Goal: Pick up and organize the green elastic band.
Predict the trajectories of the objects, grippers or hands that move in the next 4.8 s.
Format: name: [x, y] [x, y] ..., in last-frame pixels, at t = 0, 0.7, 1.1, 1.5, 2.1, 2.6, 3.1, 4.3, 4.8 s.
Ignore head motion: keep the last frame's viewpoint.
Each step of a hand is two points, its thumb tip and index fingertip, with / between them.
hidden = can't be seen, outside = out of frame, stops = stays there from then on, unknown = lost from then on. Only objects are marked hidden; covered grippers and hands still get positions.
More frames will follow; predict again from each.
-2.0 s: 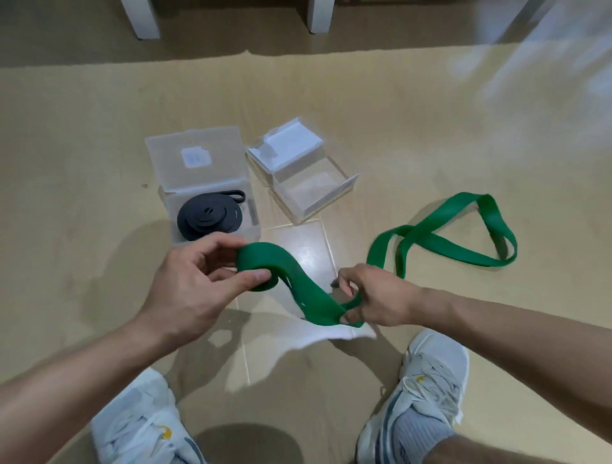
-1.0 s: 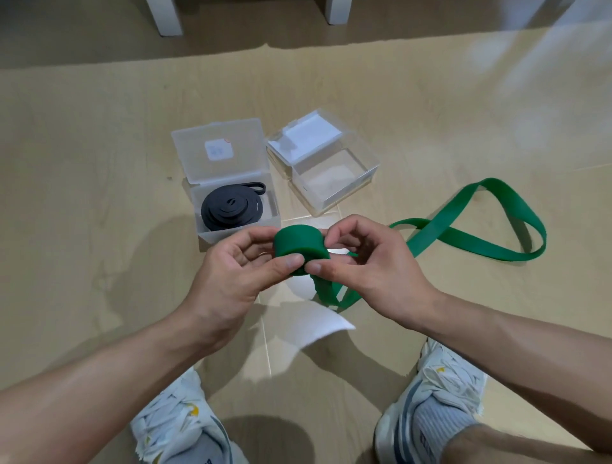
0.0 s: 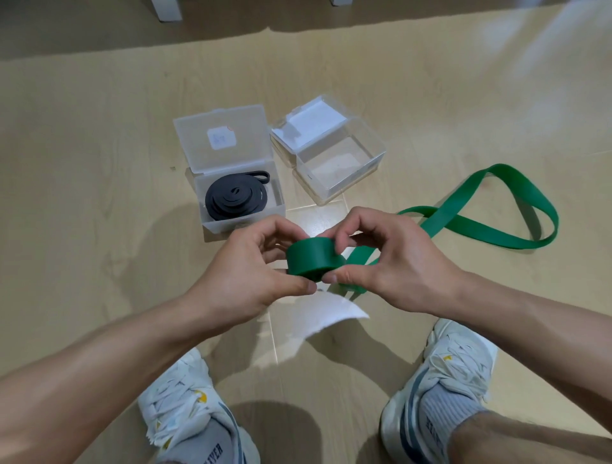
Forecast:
green elastic band: [316, 257] [314, 249] [311, 261] [316, 254] [316, 255] [313, 255] [320, 267] [320, 266] [316, 233]
left hand: [317, 295]/[306, 248] [311, 282]/[293, 241] [333, 287]/[320, 249] [326, 280]/[313, 243] [309, 278]/[302, 246] [323, 281]/[305, 253] [332, 290]/[322, 264] [334, 287]/[317, 262] [312, 262]/[293, 238]
right hand: [326, 278]/[342, 251] [329, 274]/[344, 250] [326, 284]/[332, 254] [332, 275]/[339, 258] [331, 279]/[343, 251] [329, 283]/[340, 251] [332, 290]/[342, 262] [328, 286]/[331, 263] [326, 255]/[339, 224]

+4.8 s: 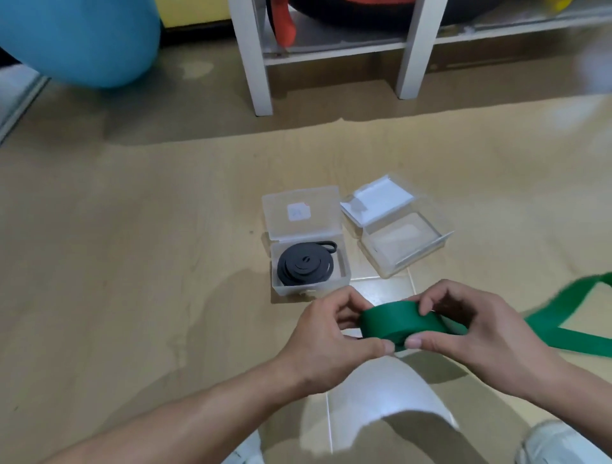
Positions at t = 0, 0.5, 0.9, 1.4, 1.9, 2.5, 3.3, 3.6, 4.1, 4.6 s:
green elastic band: [396, 321] [390, 324] [388, 321] [394, 338] [387, 336] [392, 333] [393, 350] [393, 352] [398, 356] [350, 346]
left hand: [388, 349]/[369, 321] [391, 354]/[381, 318] [384, 362]/[364, 320] [408, 368]/[389, 340] [396, 372]/[375, 331] [371, 354]/[366, 326] [419, 377]/[401, 335] [393, 351]/[388, 338] [409, 364]/[397, 344] [354, 345]/[350, 340]
right hand: [413, 353]/[420, 315] [411, 355]/[409, 327] [409, 351]/[424, 326] [400, 371]/[425, 338] [404, 366]/[424, 346] [418, 364]/[433, 342] [412, 372]/[419, 348] [417, 379]/[429, 342] [406, 380]/[412, 332] [446, 359]/[419, 305]

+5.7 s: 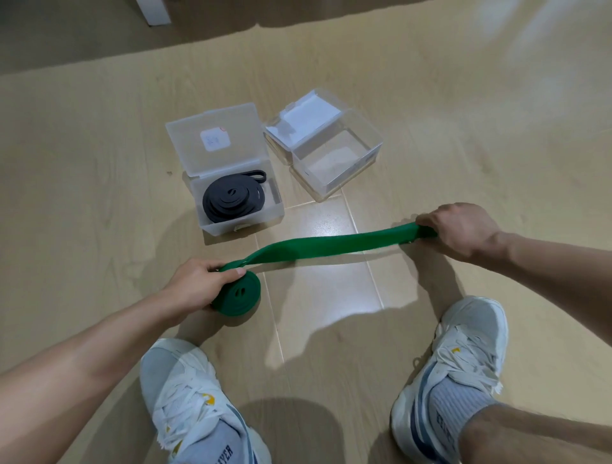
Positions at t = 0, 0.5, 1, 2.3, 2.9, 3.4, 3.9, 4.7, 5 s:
green elastic band: [258, 273] [274, 260] [300, 251] [315, 260] [318, 264] [317, 259] [320, 262] [322, 270] [329, 317]
left hand: [247, 266]/[244, 267] [259, 261]/[264, 249] [299, 257]/[301, 232] [333, 279]/[322, 246] [332, 287]/[318, 248] [322, 278]/[305, 247] [308, 293]/[296, 264] [311, 279]/[309, 256] [339, 312]/[328, 286]
right hand: [418, 235]/[420, 231] [398, 229]/[396, 224] [316, 265]/[326, 241] [332, 279]/[327, 260] [335, 276]/[343, 249] [337, 264]/[343, 236] [349, 279]/[353, 251] [347, 253]/[340, 229] [337, 298]/[323, 273]

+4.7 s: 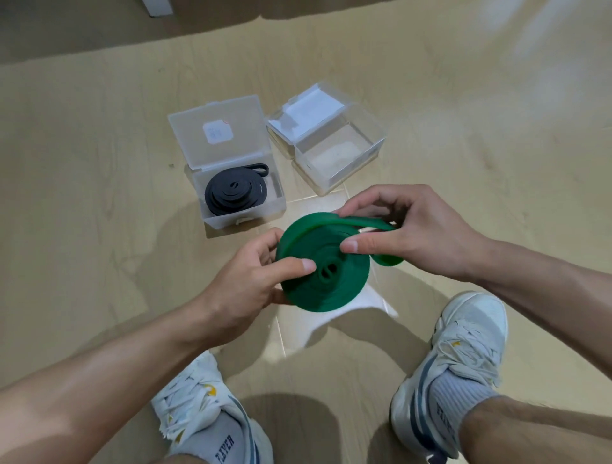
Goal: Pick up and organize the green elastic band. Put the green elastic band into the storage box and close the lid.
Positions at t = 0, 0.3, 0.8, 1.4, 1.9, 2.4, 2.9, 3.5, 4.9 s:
green elastic band: [325, 262] [332, 309] [322, 329] [325, 293] [327, 296] [303, 260] [337, 153] [361, 188] [336, 221]
clear plastic box with white patterned lid: [328, 137] [328, 137] [328, 137] [328, 137] [328, 137] [328, 137] [310, 127] [337, 182] [337, 193]
left hand: [314, 270]/[312, 248] [342, 304]/[331, 278] [335, 349]/[320, 315] [316, 274]/[315, 268] [307, 264]/[320, 270] [283, 238]/[304, 245] [306, 144]/[311, 163] [319, 237]/[305, 243] [313, 241]/[307, 247]
right hand: [351, 245]/[344, 221] [340, 289]/[326, 265] [363, 320]/[344, 295] [353, 253]/[331, 242] [342, 251]/[335, 256] [298, 315]/[304, 206] [350, 184]/[332, 128] [368, 215]/[353, 159] [342, 260]/[331, 193]

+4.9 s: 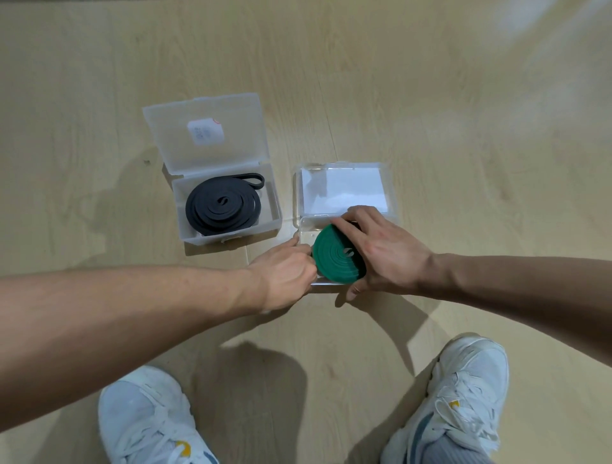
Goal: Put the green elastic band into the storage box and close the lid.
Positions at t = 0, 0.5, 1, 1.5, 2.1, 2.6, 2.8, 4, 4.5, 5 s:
green elastic band: [339, 253] [342, 252] [348, 248] [339, 241] [349, 245] [348, 244] [350, 244] hidden hidden hidden
clear plastic box with white patterned lid: [346, 228] [346, 229] [348, 228] [340, 222] [338, 223] [340, 223] [344, 226] [344, 222] [346, 219] [342, 161]
left hand: [310, 272]/[302, 276] [310, 270]/[306, 276] [314, 271]/[306, 275] [312, 273]/[305, 276] [306, 280]/[293, 287] [309, 280]/[291, 282] [314, 283]/[305, 271] [304, 286]/[322, 229] [308, 278]/[322, 223] [203, 112]/[174, 94]
right hand: [343, 300]/[335, 218] [335, 295]/[339, 220] [335, 280]/[349, 231] [326, 275]/[346, 241] [362, 234]/[365, 217] [361, 248]/[368, 239] [379, 189]/[375, 187] [355, 254]/[354, 226] [354, 248]/[353, 222] [328, 164]/[324, 137]

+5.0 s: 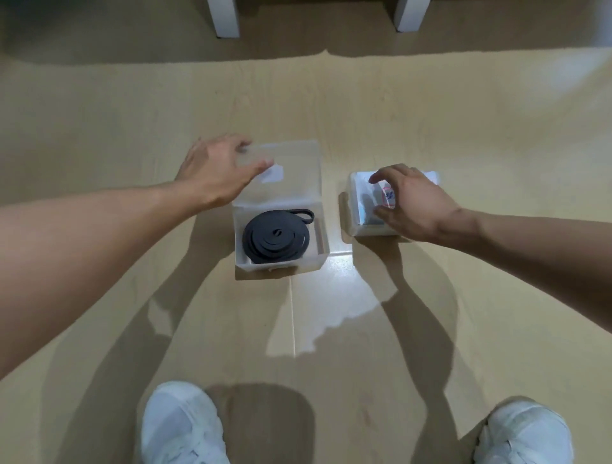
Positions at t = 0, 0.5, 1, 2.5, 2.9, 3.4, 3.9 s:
clear plastic box with white patterned lid: [390, 204] [396, 200] [396, 200] [396, 200] [396, 200] [392, 202] [371, 197]
frosted plastic box containing black band: [278, 206] [284, 232] [281, 231] [282, 231] [284, 233] [282, 203] [282, 198]
left hand: [272, 155]/[247, 139] [275, 284]/[253, 251] [277, 269]/[254, 248] [281, 263]/[266, 235] [278, 269]/[270, 212] [280, 225]/[287, 166] [283, 220]/[285, 162]
right hand: [377, 206]/[374, 181] [319, 233]/[320, 204] [291, 270]/[295, 223] [281, 260]/[287, 228] [300, 268]/[315, 233] [412, 191]/[436, 193] [383, 186]/[410, 190]

